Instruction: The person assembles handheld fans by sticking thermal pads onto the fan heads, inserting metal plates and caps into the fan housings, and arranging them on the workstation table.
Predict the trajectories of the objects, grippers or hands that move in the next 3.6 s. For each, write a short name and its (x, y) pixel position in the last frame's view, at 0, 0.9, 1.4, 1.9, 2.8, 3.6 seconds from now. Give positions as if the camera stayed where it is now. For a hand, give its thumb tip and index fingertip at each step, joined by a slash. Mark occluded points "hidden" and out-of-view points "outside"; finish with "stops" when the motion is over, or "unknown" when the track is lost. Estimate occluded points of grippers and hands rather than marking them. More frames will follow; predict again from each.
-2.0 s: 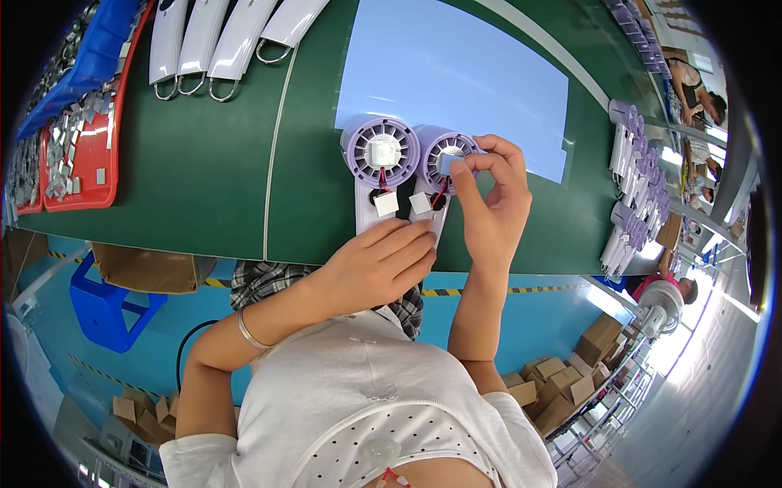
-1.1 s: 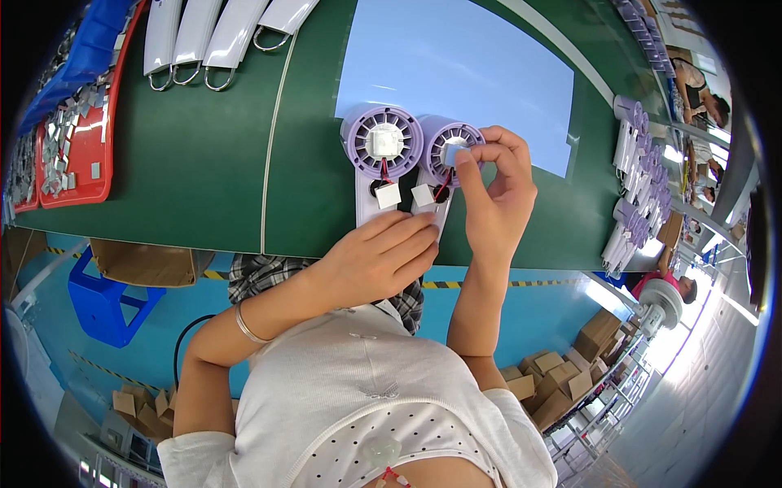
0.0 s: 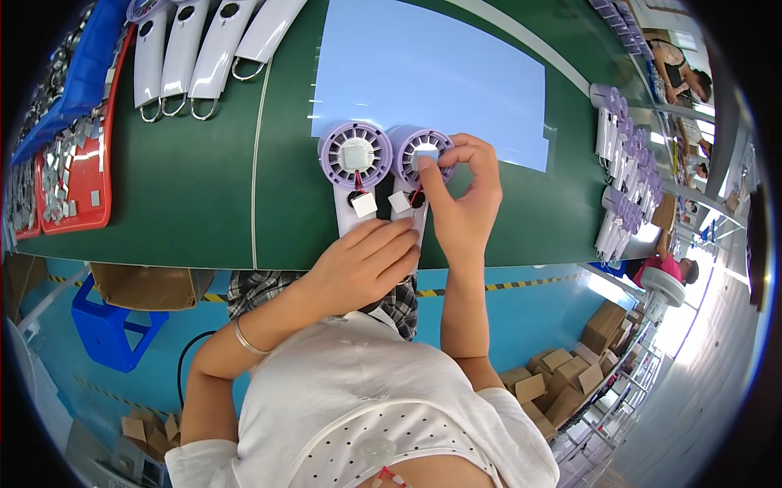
blue thermal pad: hidden (542, 145) (534, 144) (538, 148) (396, 211) (386, 164)
left hand: (397, 266)/(411, 249) (388, 262)/(403, 250) (382, 255)/(396, 244) (377, 259)/(391, 245) (385, 221)/(386, 204) (358, 197)/(342, 121)
right hand: (422, 161)/(443, 163) (541, 149)/(546, 139) (531, 140)/(534, 139) (527, 151)/(531, 147) (414, 215)/(415, 195) (400, 171)/(409, 164)

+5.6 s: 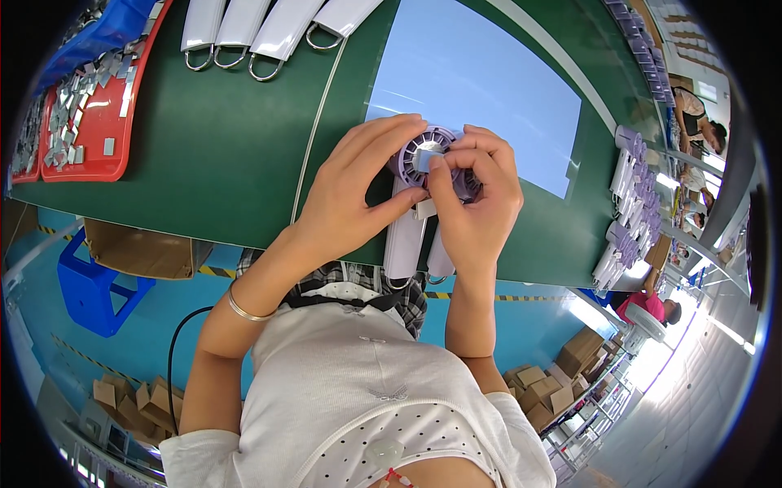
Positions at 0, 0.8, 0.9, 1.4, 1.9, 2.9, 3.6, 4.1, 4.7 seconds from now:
white square wired plate: (453, 211) (453, 211) (453, 211) (453, 211) (448, 208) (495, 199) (501, 207) (496, 195) (488, 193)
left hand: (415, 193)/(422, 127) (414, 190)/(424, 126) (414, 191)/(424, 126) (415, 190)/(423, 124) (410, 192)/(437, 157) (469, 203)/(467, 194) (469, 202)/(468, 197) (456, 209)/(472, 187) (442, 251)/(456, 238)
right hand: (433, 163)/(442, 168) (430, 161)/(448, 161) (431, 161)/(450, 156) (463, 198)/(515, 143) (466, 225)/(456, 202) (483, 201)/(504, 178) (487, 209)/(499, 199) (486, 197)/(499, 184) (477, 196)/(489, 185)

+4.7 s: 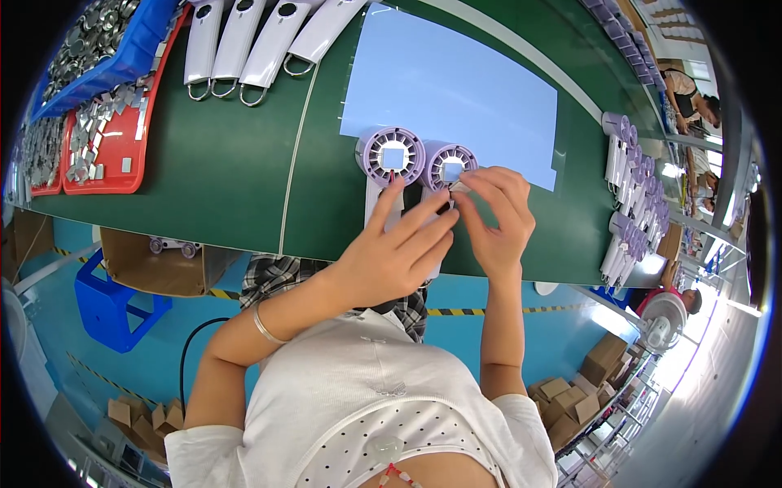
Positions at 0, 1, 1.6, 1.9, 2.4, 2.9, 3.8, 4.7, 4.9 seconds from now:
purple handheld fan: (442, 194) (445, 198) (439, 196) (436, 196) (443, 198) (441, 198) (425, 214) stops
white square wired plate: (461, 185) (456, 174) (456, 173) (454, 172) (453, 172) (453, 173) hidden hidden hidden
white square wired plate: (396, 201) (396, 201) (396, 201) (396, 201) (396, 201) (396, 201) (402, 184) (403, 165) (403, 161)
left hand: (427, 248)/(439, 235) (427, 261)/(440, 243) (427, 261)/(436, 242) (427, 260)/(436, 241) (427, 259)/(435, 242) (416, 267)/(431, 251) (390, 193)/(396, 179) (401, 194)/(390, 118) (400, 192)/(392, 119)
right hand: (456, 193)/(463, 179) (455, 184)/(463, 162) (442, 169)/(461, 178) (442, 171)/(463, 176) (454, 185)/(458, 166) (448, 193)/(449, 167) (414, 188)/(412, 179) (411, 175)/(405, 154) (410, 174)/(404, 149)

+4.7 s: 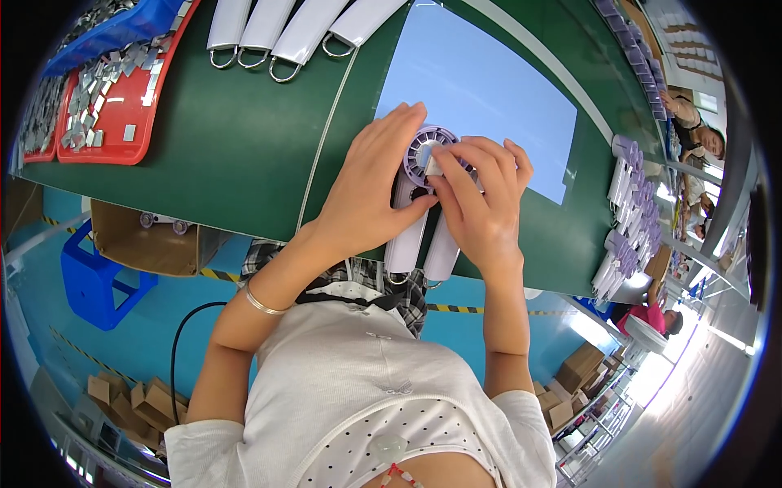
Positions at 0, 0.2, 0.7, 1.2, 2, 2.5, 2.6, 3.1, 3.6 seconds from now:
left hand: (425, 193)/(429, 116) (422, 191)/(429, 118) (427, 189)/(430, 120) (418, 182)/(431, 121) (423, 182)/(431, 121) (427, 187)/(432, 120) (427, 188)/(431, 120) (414, 188)/(420, 121) (422, 271)/(451, 250)
right hand: (438, 176)/(438, 154) (438, 174)/(438, 150) (437, 172)/(437, 148) (424, 157)/(448, 163) (426, 157)/(450, 160) (436, 173)/(440, 149) (436, 171)/(441, 148) (425, 178)/(430, 149) (558, 193)/(565, 184)

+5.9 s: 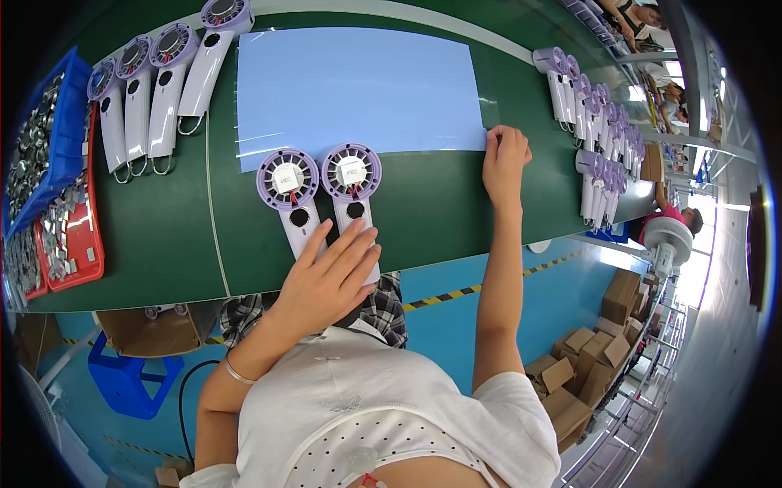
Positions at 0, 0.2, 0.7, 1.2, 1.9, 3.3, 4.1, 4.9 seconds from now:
blue thermal pad: (485, 135) (488, 141) (417, 224) (370, 235) (385, 199) (359, 175) stops
right hand: (490, 135)/(492, 132) (491, 141)/(494, 138) (431, 220)/(434, 215) (383, 245)/(382, 223) (387, 205)/(396, 199) (366, 175)/(369, 174) (367, 178)/(377, 159) (366, 186)/(365, 162)

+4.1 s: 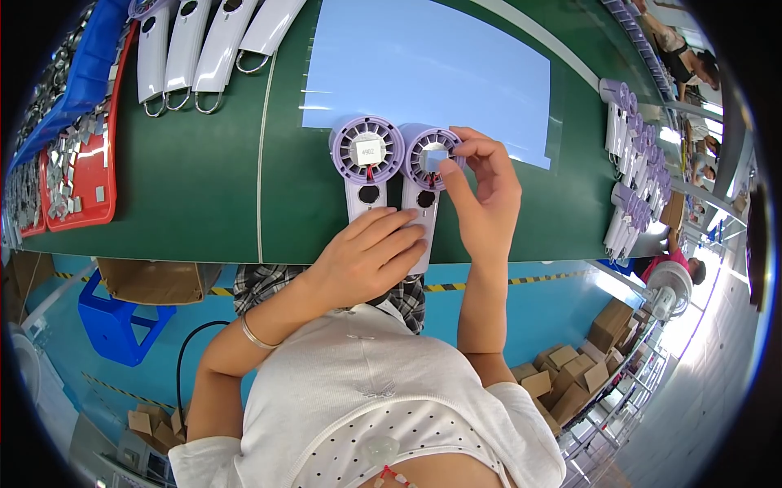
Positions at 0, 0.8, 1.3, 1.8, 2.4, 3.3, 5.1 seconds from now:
right hand: (440, 166)/(454, 149) (435, 173)/(442, 149) (446, 181)/(458, 141) (434, 189)/(444, 153) (443, 190)/(457, 154) (438, 196)/(456, 157) (537, 163)/(546, 159)

